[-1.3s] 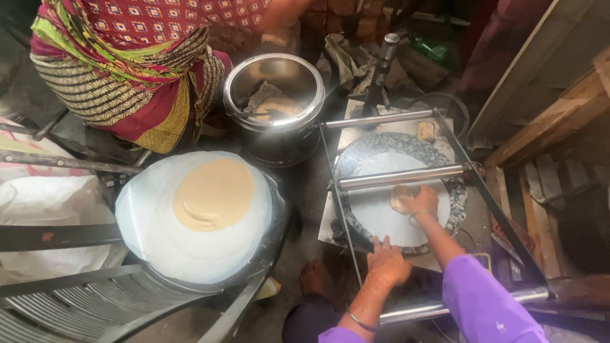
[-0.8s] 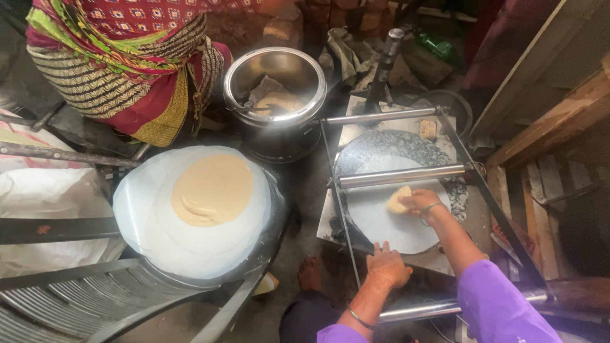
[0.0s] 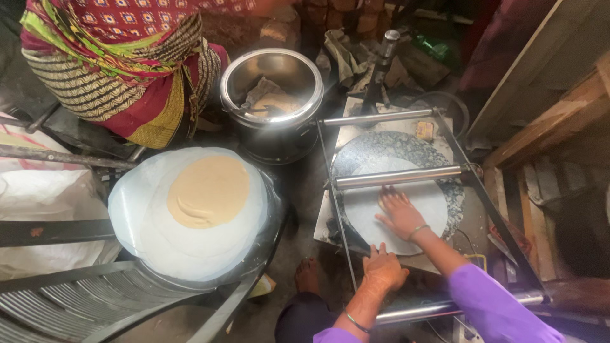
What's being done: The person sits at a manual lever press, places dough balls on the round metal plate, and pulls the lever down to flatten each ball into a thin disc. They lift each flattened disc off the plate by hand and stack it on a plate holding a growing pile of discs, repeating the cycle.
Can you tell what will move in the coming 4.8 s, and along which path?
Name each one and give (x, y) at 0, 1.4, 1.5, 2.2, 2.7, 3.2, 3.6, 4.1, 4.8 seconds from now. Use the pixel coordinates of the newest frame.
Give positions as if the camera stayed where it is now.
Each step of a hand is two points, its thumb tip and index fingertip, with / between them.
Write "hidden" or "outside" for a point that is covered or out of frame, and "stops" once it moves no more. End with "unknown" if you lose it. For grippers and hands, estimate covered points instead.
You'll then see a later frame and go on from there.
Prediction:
small dough ball: (391, 198) hidden hidden (374, 190) stops
left hand: (409, 273)/(390, 255) (412, 257)/(397, 240) (411, 260)/(396, 247) (299, 190)/(289, 187) (258, 196)/(257, 200) (267, 200)/(265, 201) (272, 203)/(272, 204) (263, 200)/(252, 212) (255, 203)/(245, 212)
right hand: (373, 217)/(379, 193) (372, 195)/(377, 185) (367, 195)/(367, 186) (275, 167)/(280, 165) (225, 150)/(228, 143) (232, 147)/(234, 146) (227, 152)/(232, 150) (215, 159)/(220, 161) (225, 177)/(227, 172)

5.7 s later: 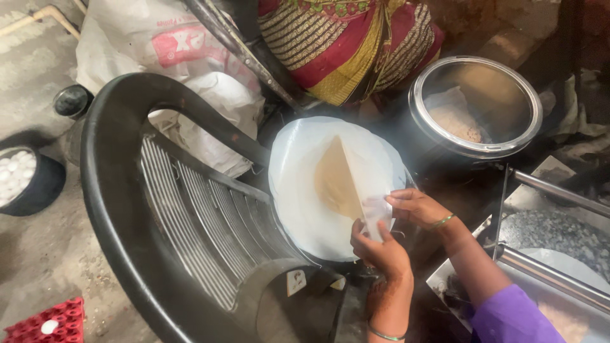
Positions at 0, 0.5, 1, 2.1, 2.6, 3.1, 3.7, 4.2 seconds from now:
flat dough disc on a round plastic sheet: (341, 179) (341, 179) (334, 172) (351, 164) (315, 196) (319, 198) (385, 186) (386, 186)
stack of translucent round plastic sheets: (334, 191) (334, 191) (341, 188) (391, 194) (406, 199) (573, 206) outside outside
left hand: (381, 224)/(360, 221) (364, 225)/(366, 228) (360, 222)/(362, 221) (365, 216)/(362, 212) (343, 214)/(341, 214) (368, 204)/(370, 198) (385, 227)/(380, 218) outside
right hand: (393, 197)/(384, 199) (395, 170)/(402, 161) (368, 159)/(387, 130) (436, 178)/(436, 176) (452, 185)/(452, 166) outside outside outside

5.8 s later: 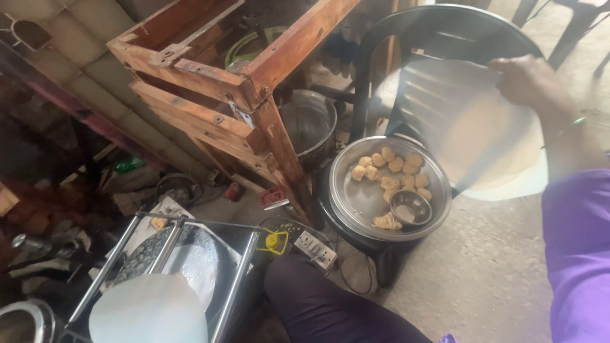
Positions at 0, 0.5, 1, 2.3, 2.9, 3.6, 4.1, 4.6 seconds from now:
small dough ball: (175, 282) (175, 282) (175, 282) (175, 282) (175, 282) (170, 282) (166, 282) (153, 285)
round translucent plastic sheet: (189, 270) (189, 270) (189, 270) (189, 270) (189, 270) (189, 270) (179, 277) (162, 273)
round translucent plastic sheet: hidden (143, 339) (119, 340) (178, 271) (179, 279) (173, 282) (172, 281) (157, 278)

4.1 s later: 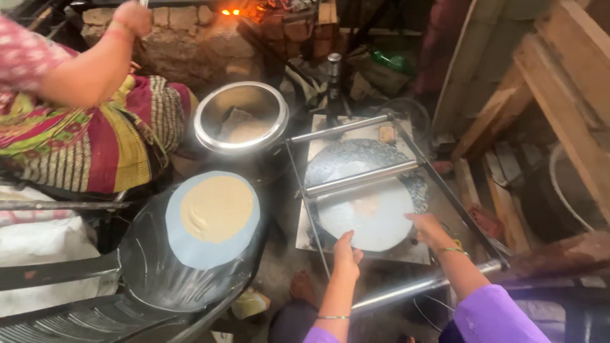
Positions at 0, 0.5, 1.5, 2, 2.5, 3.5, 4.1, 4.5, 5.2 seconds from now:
small dough ball: (366, 205) (363, 200) (362, 183) (364, 185) hidden hidden (367, 192) stops
round translucent plastic sheet: (366, 205) (362, 190) (363, 183) (365, 191) hidden hidden hidden hidden hidden
round translucent plastic sheet: (366, 206) (363, 193) (365, 182) (367, 189) stops
long dark wooden stick: hidden hidden hidden hidden hidden hidden hidden (549, 302) (430, 274)
left hand: (351, 226)/(351, 229) (345, 219)/(347, 216) (351, 221)/(351, 218) (351, 222)/(351, 219) (385, 239)/(381, 242) (403, 303)/(396, 294) (407, 301)/(399, 294) (403, 296)/(399, 291) (401, 297)/(397, 290)
right hand: (398, 207)/(404, 213) (392, 208)/(390, 206) (392, 202)/(396, 194) (388, 207)/(390, 200) (425, 208)/(425, 209) outside/(608, 259) (589, 275)/(586, 272) (604, 297)/(600, 294) (537, 294)/(530, 295)

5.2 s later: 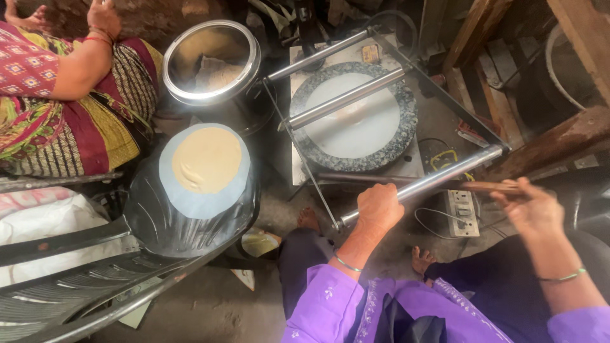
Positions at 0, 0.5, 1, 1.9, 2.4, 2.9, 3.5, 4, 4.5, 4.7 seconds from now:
steel press lever frame with roller: (347, 98) (347, 105) (344, 109) stops
long dark wooden stick: (424, 183) (501, 181) (545, 193) (525, 194) (510, 192) stops
left hand: (394, 205)/(390, 199) (389, 212)/(387, 207) (386, 220)/(381, 211) (383, 218)/(381, 213) (382, 218)/(381, 213) (382, 218)/(381, 213) (399, 215)/(380, 214) (395, 212)/(379, 215) (391, 213)/(384, 216) (384, 216)/(386, 216)
right hand: (527, 181)/(520, 183) (605, 171)/(598, 176) (588, 168)/(594, 177) (552, 166)/(564, 174) (531, 170)/(537, 176) (527, 171)/(537, 176) (531, 168)/(538, 177) (532, 168)/(539, 175) (533, 168)/(539, 176) (531, 168)/(535, 178)

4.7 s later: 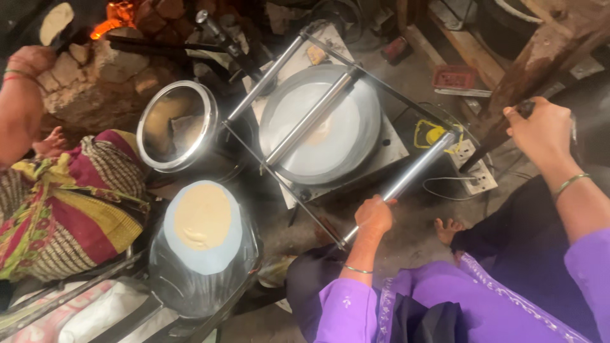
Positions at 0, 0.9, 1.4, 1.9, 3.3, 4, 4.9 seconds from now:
long dark wooden stick: (495, 138) (497, 136) (494, 137) (495, 136) (530, 122) (526, 130) (532, 124)
left hand: (385, 206)/(388, 205) (386, 211)/(384, 206) (389, 206)/(380, 204) (392, 201)/(381, 205) (401, 194)/(384, 198) (400, 190)/(386, 195) (403, 189)/(387, 194)
right hand: (507, 110)/(517, 117) (511, 108)/(520, 115) (506, 111)/(516, 118) (509, 109)/(518, 114) (557, 100)/(564, 105) (547, 104)/(557, 105) (547, 100)/(562, 104)

